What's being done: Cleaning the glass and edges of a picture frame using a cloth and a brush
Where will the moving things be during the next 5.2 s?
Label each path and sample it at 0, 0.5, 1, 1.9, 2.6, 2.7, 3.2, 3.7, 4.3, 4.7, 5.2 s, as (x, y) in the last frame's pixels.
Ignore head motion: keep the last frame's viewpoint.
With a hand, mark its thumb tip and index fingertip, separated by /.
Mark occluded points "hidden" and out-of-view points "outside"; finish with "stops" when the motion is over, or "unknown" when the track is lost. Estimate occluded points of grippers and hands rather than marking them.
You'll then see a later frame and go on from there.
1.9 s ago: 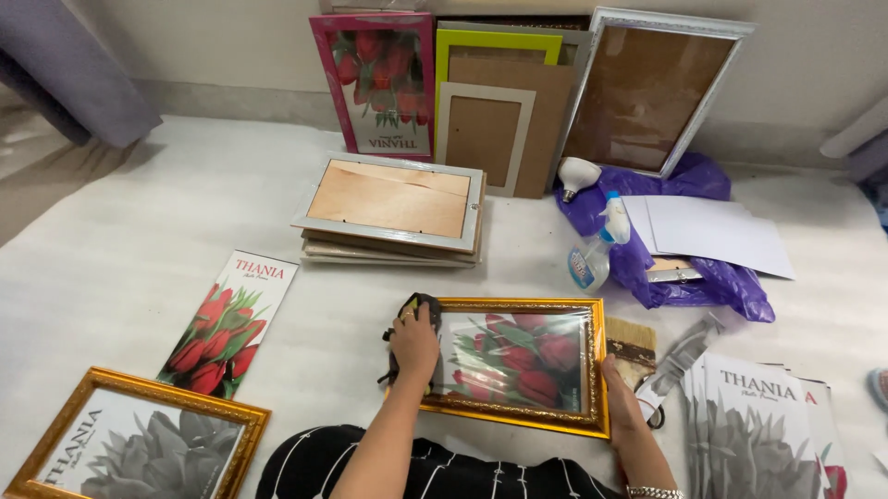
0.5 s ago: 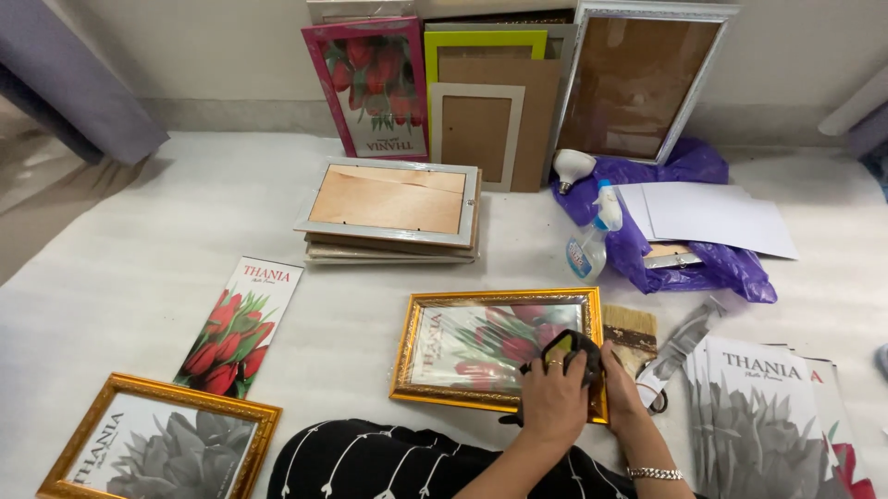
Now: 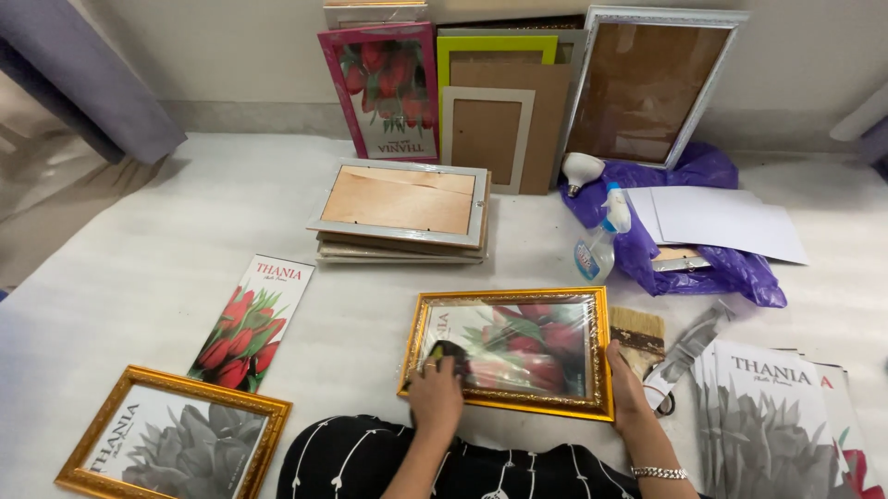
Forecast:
gold picture frame with red tulip print: (509, 351) (508, 352) (505, 350) (508, 354) (512, 356) (507, 358) (497, 351) (507, 348) (502, 383) (501, 357) (495, 373)
dark gray and yellow cloth: (444, 365) (544, 377) (574, 373) (433, 346) (398, 344) (369, 337) (342, 356) stops
left hand: (456, 378)/(448, 362) (550, 407)/(555, 380) (581, 399)/(585, 373) (449, 352)/(439, 335) (410, 355)/(411, 333) (389, 347)/(381, 323) (384, 335)/(393, 335) (373, 318)/(401, 312) (390, 345)/(400, 350) (399, 356)/(398, 337) (403, 371)/(403, 341)
right hand: (616, 342)/(593, 349) (617, 346)/(588, 349) (615, 344)/(583, 360) (615, 345)/(589, 352) (617, 348)/(597, 354) (612, 350)/(596, 355) (603, 361)/(597, 339) (615, 386)/(609, 369) (608, 389)/(605, 394) (607, 372)/(611, 367) (600, 393)/(604, 392)

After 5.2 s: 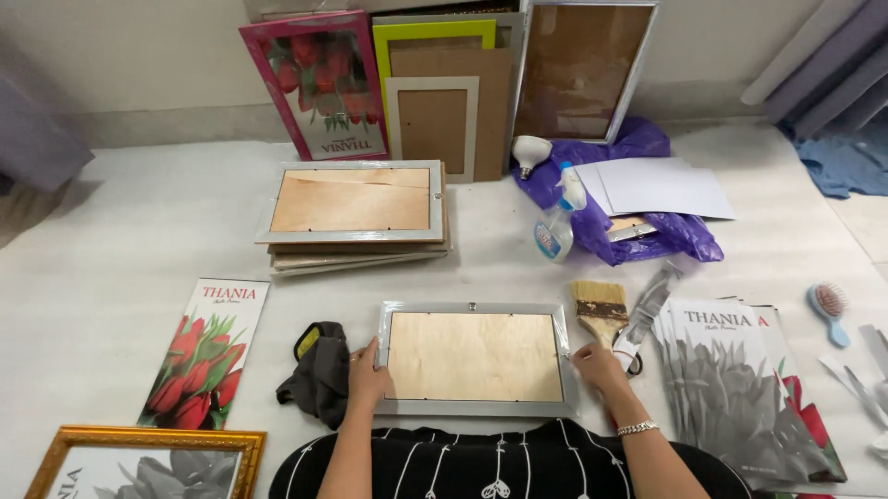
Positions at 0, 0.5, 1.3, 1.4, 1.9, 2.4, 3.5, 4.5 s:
gold picture frame with red tulip print: (475, 356) (477, 351) (477, 344) (478, 344) (482, 347) (480, 345) (477, 336) (472, 340)
wide paintbrush: (602, 313) (608, 306) (605, 350) (594, 366) (570, 310) (577, 291) (421, 372) (410, 295)
left hand: (383, 370)/(378, 340) (424, 423)/(394, 347) (432, 403)/(386, 350) (434, 403)/(387, 350) (429, 374)/(373, 339) (403, 365)/(362, 346) (331, 343)/(346, 346) (332, 343)/(349, 345)
right hand: (575, 360)/(578, 358) (609, 350)/(634, 339) (602, 334)/(610, 339) (590, 348)/(598, 354) (571, 287)/(583, 302) (572, 288)/(579, 283) (416, 347)/(421, 344) (414, 306)/(415, 300)

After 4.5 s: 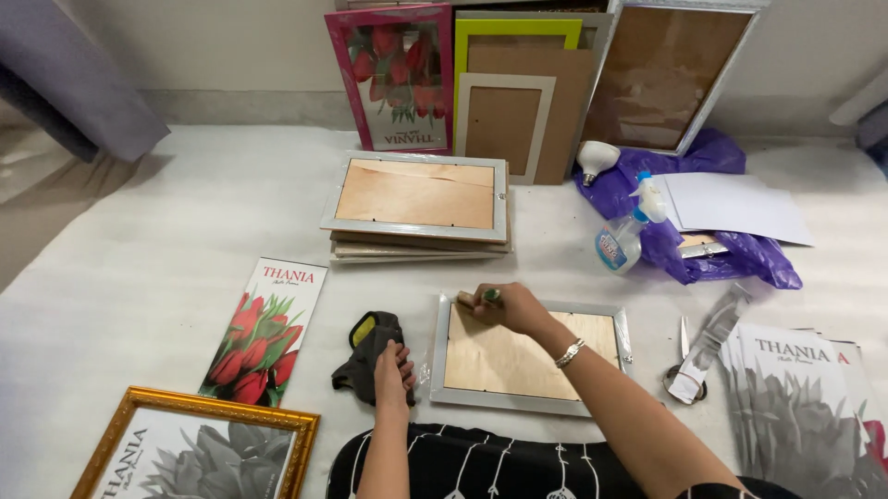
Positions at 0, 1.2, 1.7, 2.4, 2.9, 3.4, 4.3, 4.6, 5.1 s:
wide paintbrush: (476, 302) (600, 318) (466, 316) (487, 340) (636, 367) (488, 371) (629, 385) (647, 325) (626, 303)
left hand: (388, 343)/(403, 345) (398, 345)/(410, 348) (398, 343)/(411, 347) (402, 344)/(416, 349) stops
right hand: (476, 313)/(477, 307) (611, 329)/(605, 321) (470, 311)/(471, 308) (495, 335)/(493, 331) (632, 357)/(638, 364) (490, 365)/(493, 354) (639, 383)/(631, 369) (650, 322)/(648, 314) (622, 304)/(622, 296)

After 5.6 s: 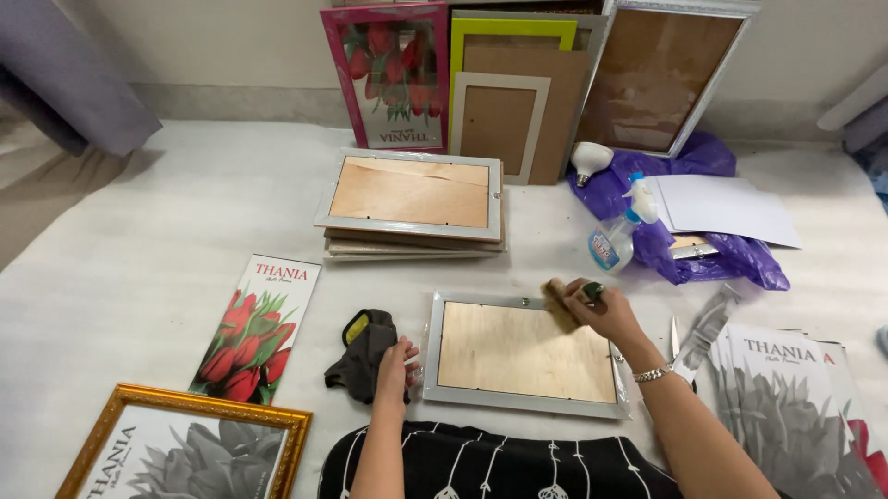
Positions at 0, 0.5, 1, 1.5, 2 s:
wide paintbrush: (569, 301) (516, 310) (475, 322) (468, 317) (463, 342)
right hand: (569, 303)/(567, 296) (520, 306)/(519, 299) (472, 318)/(478, 314) (465, 305)/(466, 297) (459, 320)/(471, 325)

